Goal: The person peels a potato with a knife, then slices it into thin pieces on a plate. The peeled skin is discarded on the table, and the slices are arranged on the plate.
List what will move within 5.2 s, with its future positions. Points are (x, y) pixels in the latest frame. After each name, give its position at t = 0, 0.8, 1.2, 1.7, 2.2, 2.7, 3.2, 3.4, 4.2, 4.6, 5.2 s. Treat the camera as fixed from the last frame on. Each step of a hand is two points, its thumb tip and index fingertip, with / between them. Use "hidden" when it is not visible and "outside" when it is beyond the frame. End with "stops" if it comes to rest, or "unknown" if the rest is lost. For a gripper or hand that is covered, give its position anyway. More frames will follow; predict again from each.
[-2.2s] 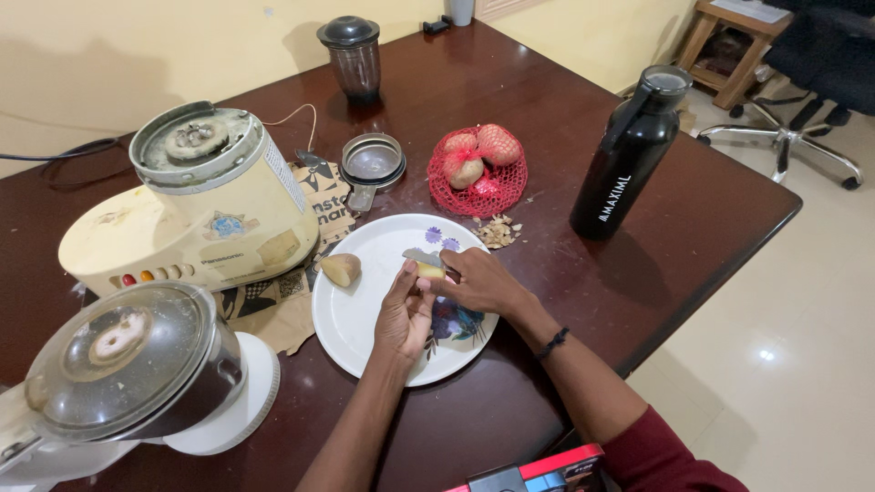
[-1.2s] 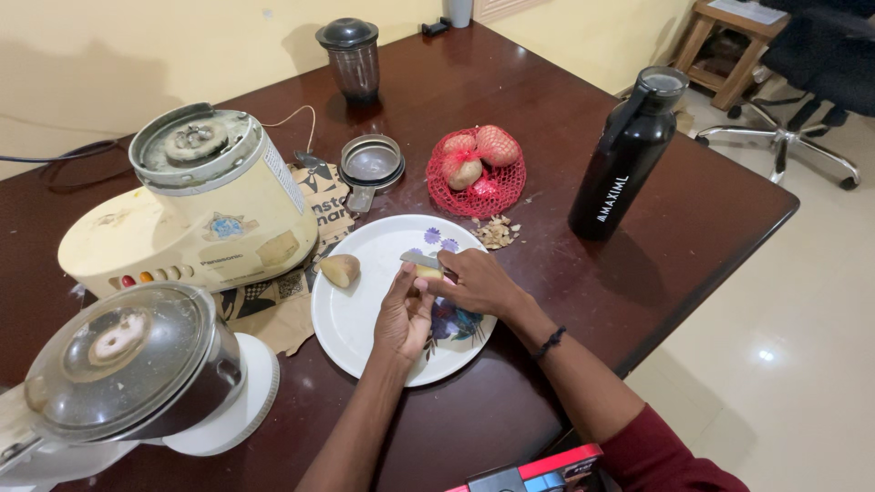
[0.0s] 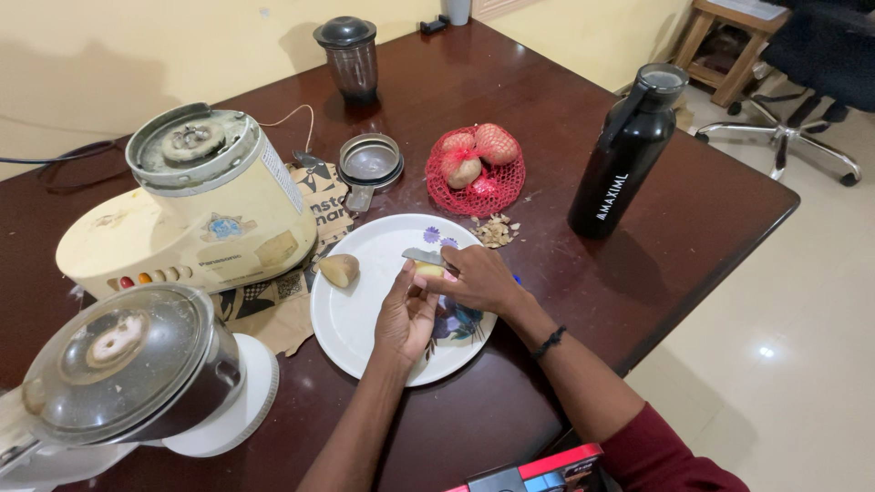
blue-handled knife: (433, 258) (434, 259) (433, 259) (431, 262) (499, 200) (512, 214) (473, 223) (440, 251) (434, 258) (432, 260) (493, 215)
right hand: (422, 283)/(456, 275) (421, 280)/(457, 277) (421, 277)/(453, 277) (421, 275)/(451, 277) (499, 207)/(513, 228) (505, 229)/(518, 225) (458, 242)/(487, 239) (428, 282)/(459, 264) (426, 274)/(453, 272) (427, 273)/(454, 274) (486, 236)/(503, 230)

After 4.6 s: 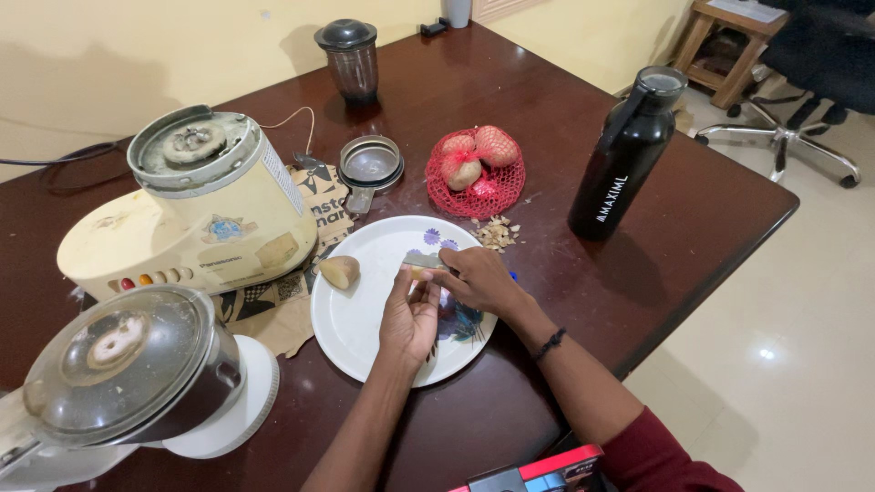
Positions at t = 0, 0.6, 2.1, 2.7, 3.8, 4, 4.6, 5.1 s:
blue-handled knife: (432, 261) (493, 216) (506, 219) (503, 200) (424, 254) (423, 254) (410, 261) (407, 266)
peeled potato piece: (421, 273) (425, 272) (405, 281) (401, 290) (402, 280) (403, 281) (401, 274) (399, 273)
left hand: (404, 269)/(412, 266) (404, 268)/(417, 260) (397, 274)/(398, 259) (399, 298)/(399, 270) (415, 295)/(393, 262) (416, 296)/(396, 265) (412, 292)/(392, 264) (408, 287)/(393, 262)
right hand: (427, 274)/(454, 275) (486, 237)/(503, 231) (507, 239)/(511, 218) (505, 213)/(506, 203) (433, 276)/(426, 252) (432, 275)/(426, 251) (429, 290)/(413, 248) (432, 300)/(417, 255)

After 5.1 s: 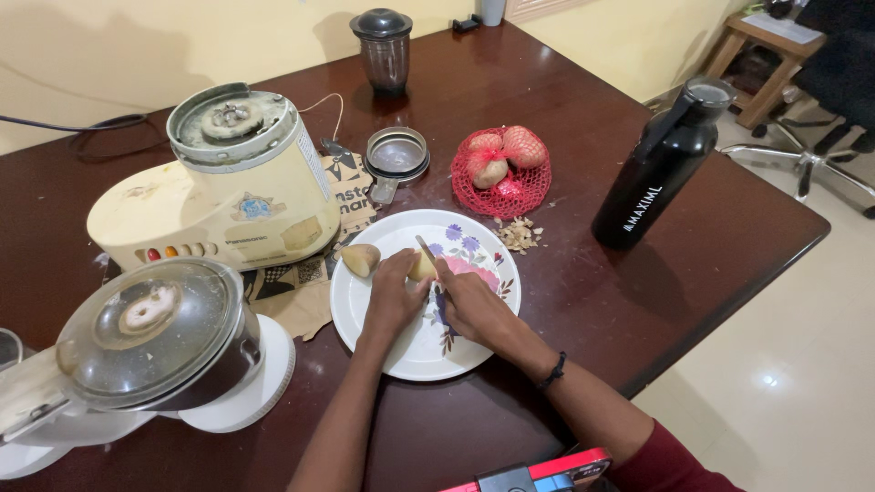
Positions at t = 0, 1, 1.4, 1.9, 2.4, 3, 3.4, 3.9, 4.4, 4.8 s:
blue-handled knife: (431, 260) (430, 263) (430, 263) (438, 272) (452, 293) (446, 270) (450, 268) (462, 262) (462, 264) (433, 266)
thin potato slice: hidden hidden hidden hidden hidden hidden (443, 258) (449, 253) (460, 248) (460, 250)
right hand: (453, 296)/(442, 250) (446, 308)/(442, 264) (448, 303)/(443, 261) (455, 325)/(448, 274) (475, 332)/(460, 291) (460, 297)/(447, 265) (463, 297)/(450, 269) (481, 294)/(468, 263) (474, 289)/(466, 264) (450, 302)/(438, 262)

